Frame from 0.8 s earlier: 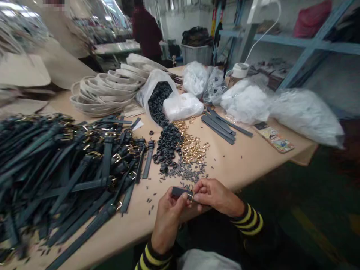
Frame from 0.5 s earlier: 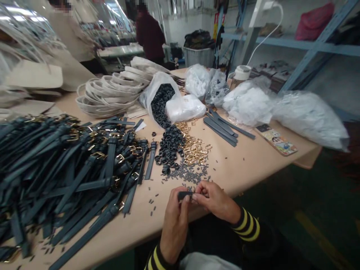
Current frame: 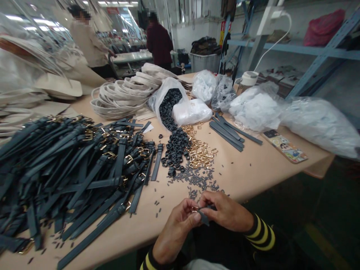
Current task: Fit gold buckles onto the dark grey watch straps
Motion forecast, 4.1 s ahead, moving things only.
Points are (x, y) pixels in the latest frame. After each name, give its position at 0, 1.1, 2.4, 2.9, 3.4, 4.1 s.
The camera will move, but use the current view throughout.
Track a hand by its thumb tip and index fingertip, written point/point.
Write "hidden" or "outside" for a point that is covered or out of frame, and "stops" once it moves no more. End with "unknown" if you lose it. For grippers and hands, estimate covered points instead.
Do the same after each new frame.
dark grey strap: (204, 214) (186, 191) (193, 192) (196, 191) (198, 189) (198, 206)
gold buckle: (195, 210) (167, 194) (175, 202) (181, 203) (184, 203) (180, 209)
dark keeper loop: hidden (182, 166) (193, 200) (188, 200) (189, 200) (188, 205)
left hand: (202, 214)/(200, 211) (177, 191)/(176, 198) (185, 200)/(187, 208) (188, 202)/(192, 209) (193, 206)/(194, 206) (192, 206)/(192, 214)
right hand: (201, 214)/(202, 213) (181, 168)/(184, 167) (192, 197)/(193, 192) (190, 202)/(188, 200) (192, 200)/(190, 203) (204, 211)/(210, 221)

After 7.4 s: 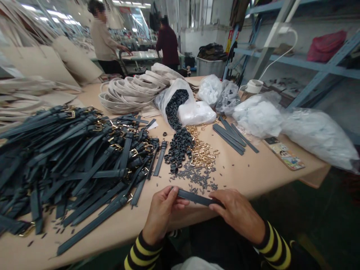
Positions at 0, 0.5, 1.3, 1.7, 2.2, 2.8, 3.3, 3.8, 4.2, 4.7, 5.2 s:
dark grey strap: (197, 199) (197, 205) (202, 202) (200, 194) (201, 184) (197, 192) (201, 197) (199, 195) (199, 193) (197, 192) (201, 187)
dark keeper loop: hidden hidden hidden hidden (176, 166) (188, 189) (194, 194) (195, 194) (196, 192) (196, 191) hidden
left hand: (180, 187)/(181, 193) (189, 193)/(193, 196) (196, 203)/(199, 198) (191, 189)/(195, 193) (176, 169)/(177, 167) (189, 187)/(187, 188) (192, 193)/(192, 193) (192, 193)/(193, 191) (193, 193)/(190, 192) (194, 189)/(195, 192) (196, 180)/(197, 186)
right hand: (214, 207)/(210, 198) (202, 211)/(198, 207) (198, 201)/(200, 205) (201, 195)/(202, 199) (201, 183)/(201, 188) (200, 194)/(203, 200) (205, 199)/(206, 205) (203, 194)/(206, 202) (202, 193)/(206, 203) (201, 187)/(201, 198) (204, 189)/(203, 195)

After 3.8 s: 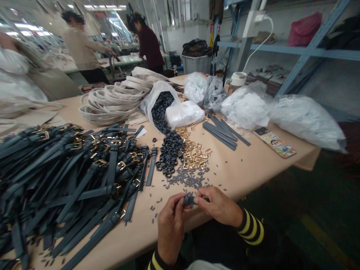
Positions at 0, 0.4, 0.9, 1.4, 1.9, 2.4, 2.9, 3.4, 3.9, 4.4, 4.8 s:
dark grey strap: (192, 200) (192, 199) (190, 198) (194, 191) (203, 172) (199, 178) (201, 187) (207, 194) (197, 192) (195, 196) (196, 193)
gold buckle: hidden hidden hidden hidden (186, 157) (192, 184) (189, 193) (192, 195) (192, 199) (191, 201) (191, 190)
left hand: (184, 201)/(186, 197) (185, 201)/(183, 199) (186, 195)/(188, 198) (187, 186)/(189, 192) (184, 166)/(189, 166) (195, 181)/(195, 184) (190, 189)/(187, 188) (194, 195)/(193, 193) (187, 191)/(190, 190) (193, 194)/(191, 197) (189, 192)/(186, 192)
right hand: (196, 200)/(200, 207) (195, 199)/(200, 208) (193, 192)/(194, 203) (196, 193)/(197, 200) (205, 174)/(206, 178) (195, 184)/(195, 187) (193, 196)/(191, 185) (196, 196)/(197, 200) (197, 195)/(196, 197) (196, 200)/(196, 204) (200, 193)/(197, 195)

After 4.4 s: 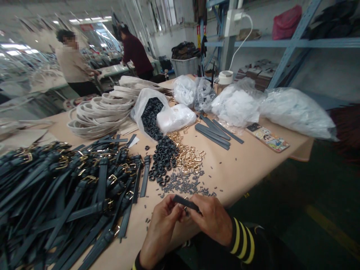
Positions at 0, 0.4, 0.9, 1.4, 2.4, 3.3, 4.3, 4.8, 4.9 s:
dark grey strap: (188, 204) (189, 201) (191, 214) (189, 201) (191, 210) (189, 208) (185, 208) (183, 209) (186, 210)
gold buckle: (184, 210) (182, 199) (176, 206) (183, 201) (181, 204) (191, 212) (191, 210) (189, 208) (188, 211)
left hand: (185, 202)/(184, 205) (179, 202)/(177, 202) (175, 202)/(174, 204) (181, 206)/(181, 205) (179, 200)/(178, 204) (190, 207)/(188, 205) (188, 208)/(186, 209) (184, 215)/(186, 206) (182, 219)/(188, 207)
right hand: (191, 208)/(190, 212) (193, 200)/(191, 203) (196, 214)/(192, 213) (192, 203)/(189, 201) (196, 212)/(193, 210) (195, 214)/(188, 208) (191, 214)/(191, 206) (188, 210)/(194, 204) (189, 211)/(195, 204)

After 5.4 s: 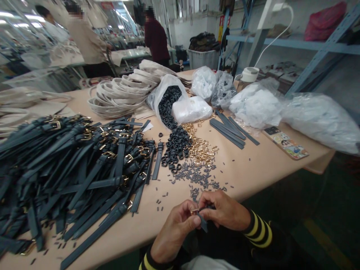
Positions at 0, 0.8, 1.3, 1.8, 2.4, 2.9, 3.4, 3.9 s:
dark grey strap: (202, 218) (182, 198) (183, 190) (184, 185) (195, 198) (189, 194) (192, 203) (194, 208)
dark keeper loop: hidden hidden (186, 188) hidden hidden hidden (192, 203) (196, 208)
dark keeper loop: hidden hidden (175, 163) (185, 193) hidden hidden (186, 202) (192, 207)
left hand: (202, 217)/(198, 220) (178, 197)/(181, 203) (172, 191)/(172, 198) (175, 194)/(177, 199) (183, 208)/(192, 212) (183, 199)/(183, 205) (183, 199)/(186, 202) (191, 205)/(191, 206)
right hand: (199, 216)/(202, 214) (185, 200)/(185, 200) (177, 166)/(178, 166) (183, 192)/(184, 192) (187, 211)/(186, 211) (196, 190)/(190, 178) (199, 206)/(207, 213) (202, 211)/(204, 221)

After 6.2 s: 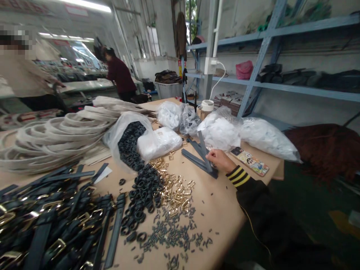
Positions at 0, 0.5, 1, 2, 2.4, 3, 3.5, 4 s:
dark grey strap: (205, 151) (182, 231) outside outside outside (187, 261) outside (183, 259)
dark keeper loop: hidden hidden hidden (142, 243) (142, 243) (142, 243) (140, 242) (147, 250)
right hand: (205, 159)/(207, 163) (182, 242)/(189, 242) (188, 240)/(185, 248) outside outside (178, 262)/(182, 262) (175, 266)/outside (178, 259)/outside

